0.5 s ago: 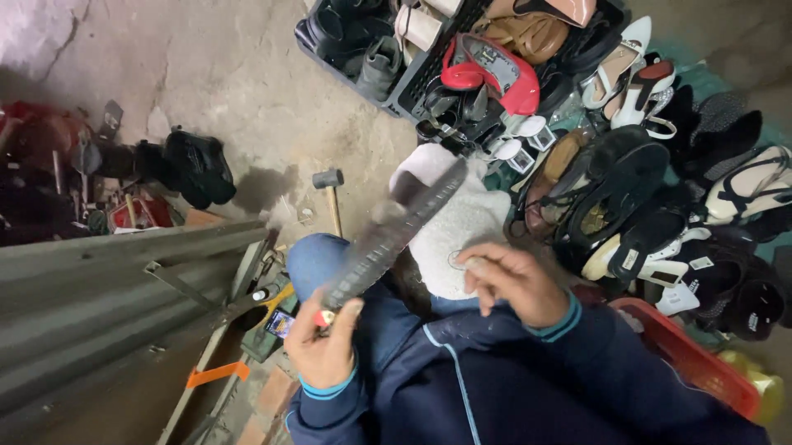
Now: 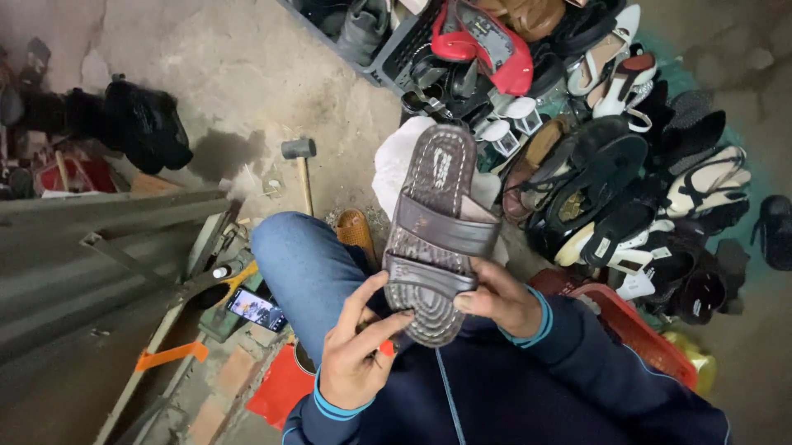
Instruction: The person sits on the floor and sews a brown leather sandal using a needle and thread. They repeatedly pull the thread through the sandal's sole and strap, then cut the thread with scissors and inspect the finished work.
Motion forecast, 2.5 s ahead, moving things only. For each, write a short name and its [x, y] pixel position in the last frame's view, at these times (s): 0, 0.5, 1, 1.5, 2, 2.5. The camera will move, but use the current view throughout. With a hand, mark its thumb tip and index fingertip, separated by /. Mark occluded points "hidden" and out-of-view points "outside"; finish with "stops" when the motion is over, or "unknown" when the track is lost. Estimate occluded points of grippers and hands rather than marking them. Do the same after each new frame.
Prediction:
brown leather sandal: [433, 232] [424, 246] [390, 252] [417, 192] [442, 197] [444, 194]
small red-topped lighter: [385, 347] [318, 302] [313, 274] [230, 252] [337, 285] hidden
left hand: [392, 345]/[409, 315] [341, 290]/[342, 271] [337, 257]/[345, 264] [244, 249]/[248, 250] [338, 278]/[337, 294] [340, 266]/[333, 274]
right hand: [456, 300]/[428, 276] [468, 310]/[438, 276] [479, 288]/[448, 263] [468, 229]/[456, 229] [506, 197]/[493, 186] [504, 191]/[495, 186]

